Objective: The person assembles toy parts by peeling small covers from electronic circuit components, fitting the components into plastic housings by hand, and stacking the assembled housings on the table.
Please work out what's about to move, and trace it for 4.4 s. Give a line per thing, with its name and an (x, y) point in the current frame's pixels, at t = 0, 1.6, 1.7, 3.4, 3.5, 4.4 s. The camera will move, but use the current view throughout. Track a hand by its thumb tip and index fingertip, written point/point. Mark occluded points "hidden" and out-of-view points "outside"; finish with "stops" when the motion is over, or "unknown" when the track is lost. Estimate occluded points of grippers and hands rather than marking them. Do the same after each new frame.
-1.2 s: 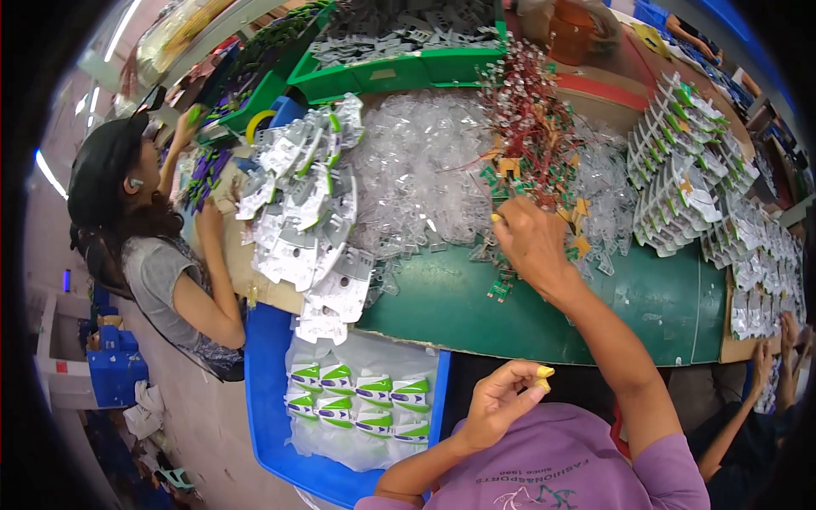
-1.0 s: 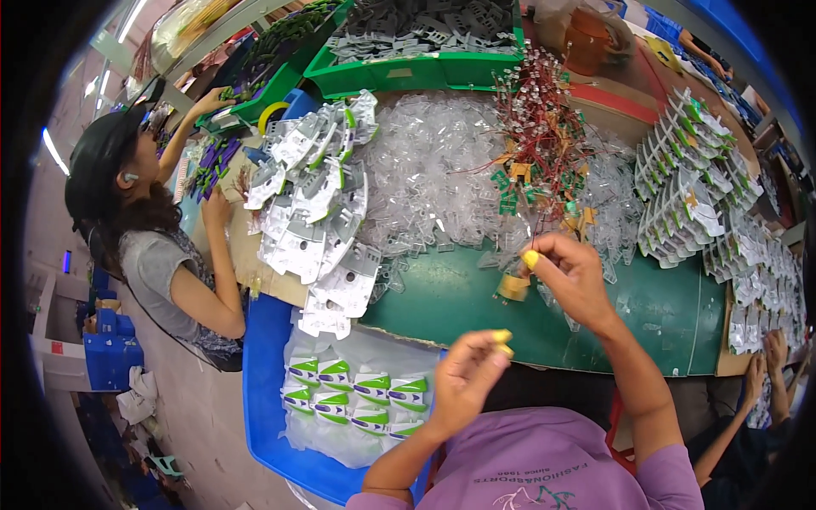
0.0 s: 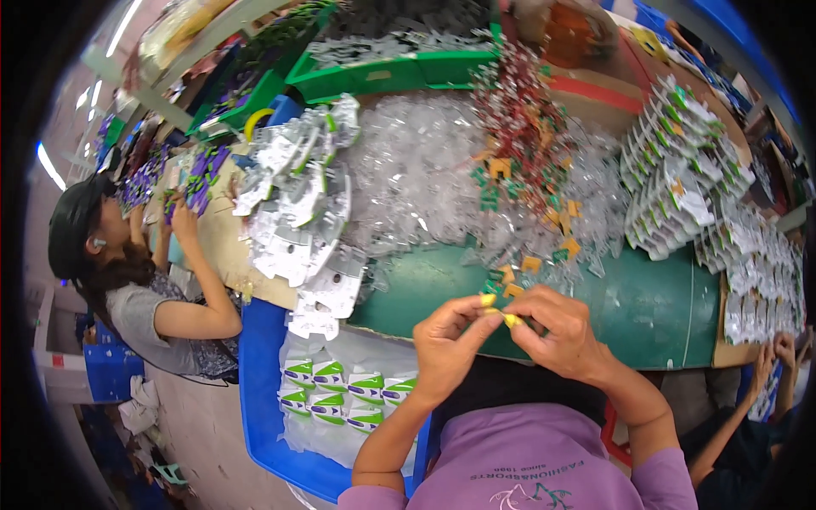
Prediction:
green circuit board with red wires: (506, 314) (537, 345) (533, 347) hidden hidden hidden
white plastic toy housing: (279, 255) (487, 343) (486, 341) (511, 356) stops
left hand: (495, 322)/(490, 300) (489, 381)/(493, 364) (489, 379)/(491, 362) (488, 360)/(502, 344) (488, 359)/(502, 343) (490, 358)/(525, 327)
right hand: (515, 327)/(510, 311) (525, 346)/(524, 335) (520, 348)/(518, 337) (530, 357)/(524, 347) (530, 356)/(524, 347) (543, 369)/(530, 358)

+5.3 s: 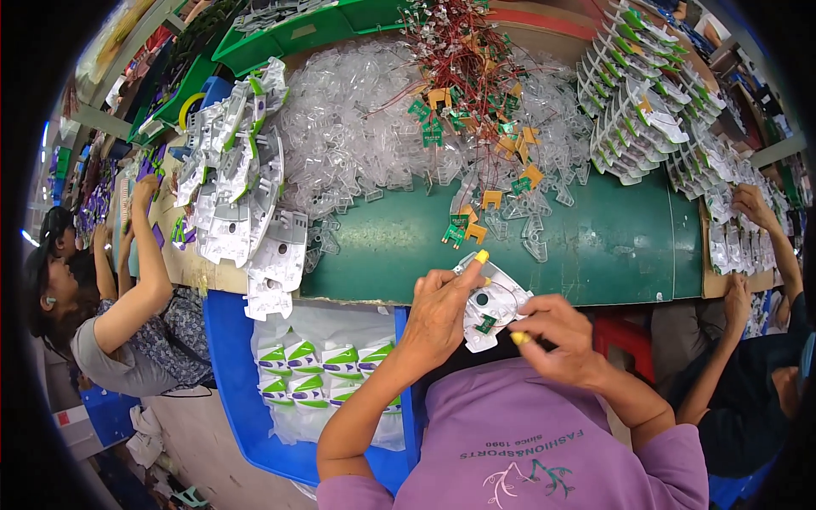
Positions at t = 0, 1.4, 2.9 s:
white plastic toy housing: (487, 302) (663, 120) (663, 120)
left hand: (465, 295)/(478, 258) outside/(704, 480) (503, 256)/(495, 235)
right hand: (523, 334)/(516, 323) (565, 168)/(565, 152) (523, 263)/(517, 249)

